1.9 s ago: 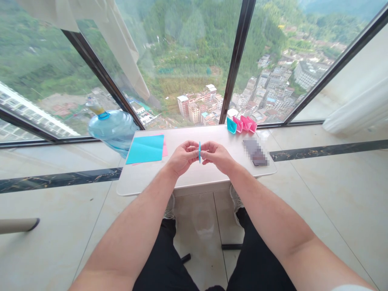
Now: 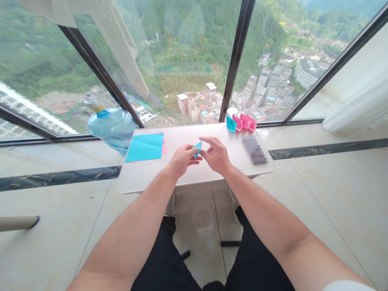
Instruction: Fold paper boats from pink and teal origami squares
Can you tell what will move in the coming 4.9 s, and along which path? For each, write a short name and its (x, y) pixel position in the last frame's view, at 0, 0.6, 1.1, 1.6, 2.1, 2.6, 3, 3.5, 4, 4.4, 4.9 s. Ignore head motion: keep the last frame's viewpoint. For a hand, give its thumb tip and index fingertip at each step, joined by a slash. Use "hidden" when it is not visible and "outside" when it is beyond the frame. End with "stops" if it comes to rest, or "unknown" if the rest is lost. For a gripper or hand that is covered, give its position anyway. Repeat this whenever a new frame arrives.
left hand: (202, 148)/(197, 149) (199, 149)/(199, 150) (197, 146)/(195, 146) (203, 150)/(196, 150) (202, 146)/(196, 149) (193, 140)/(192, 143) (194, 143)/(194, 144) (195, 141)/(195, 144) (195, 141)/(196, 144) (195, 141)/(196, 143) (187, 137)/(188, 141)
right hand: (200, 150)/(199, 140) (200, 151)/(200, 151) (204, 148)/(204, 151) (204, 148)/(204, 149) (201, 151)/(202, 152) (203, 150)/(204, 153) (202, 154)/(200, 154) (201, 150)/(200, 150) (201, 150)/(201, 150) (200, 146)/(200, 150) (200, 155)/(196, 152)

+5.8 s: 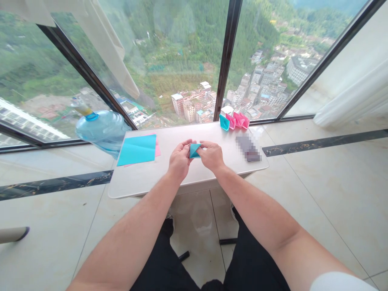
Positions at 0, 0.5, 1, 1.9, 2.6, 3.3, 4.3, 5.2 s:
folded teal paper boat: (195, 150) (197, 148) (199, 149) (197, 153) (198, 149) (193, 149) (179, 147) (185, 149)
left hand: (190, 144)/(192, 141) (196, 145)/(199, 141) (195, 144)/(200, 143) (192, 144)/(198, 145) (195, 144)/(200, 147) (187, 142)/(191, 148) (168, 140)/(176, 141) (183, 141)/(184, 137)
right hand: (195, 146)/(194, 150) (196, 146)/(198, 152) (198, 147)/(197, 151) (195, 146)/(196, 150) (196, 150)/(197, 157) (190, 159)/(190, 163) (189, 159)/(187, 161) (194, 155)/(194, 159)

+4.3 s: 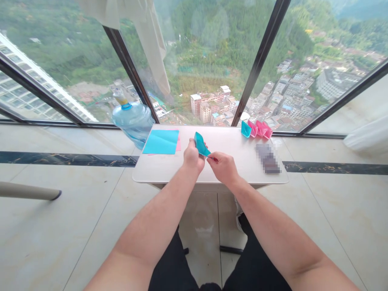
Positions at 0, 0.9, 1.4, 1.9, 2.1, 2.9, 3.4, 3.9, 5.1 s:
folded teal paper boat: (201, 145) (208, 148) (208, 148) (208, 144) (208, 144) (215, 142) (213, 141) (217, 142) (218, 145)
left hand: (192, 137)/(199, 139) (209, 140)/(209, 137) (205, 138)/(202, 138) (200, 132)/(194, 135) (199, 131)/(193, 135) (212, 138)/(207, 139) (212, 140)/(207, 139) (214, 140)/(210, 139) (221, 144)/(215, 144)
right hand: (209, 159)/(206, 160) (214, 156)/(214, 159) (218, 154)/(218, 156) (220, 150)/(223, 152) (220, 150)/(223, 152) (226, 148)/(229, 143) (226, 146)/(230, 142) (222, 144)/(226, 145) (221, 144)/(222, 146)

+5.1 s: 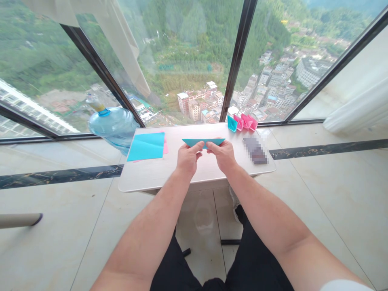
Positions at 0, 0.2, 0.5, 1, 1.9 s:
left hand: (206, 143)/(201, 142) (205, 142)/(199, 143) (206, 143)/(201, 145) (203, 143)/(197, 147) (203, 149)/(195, 152)

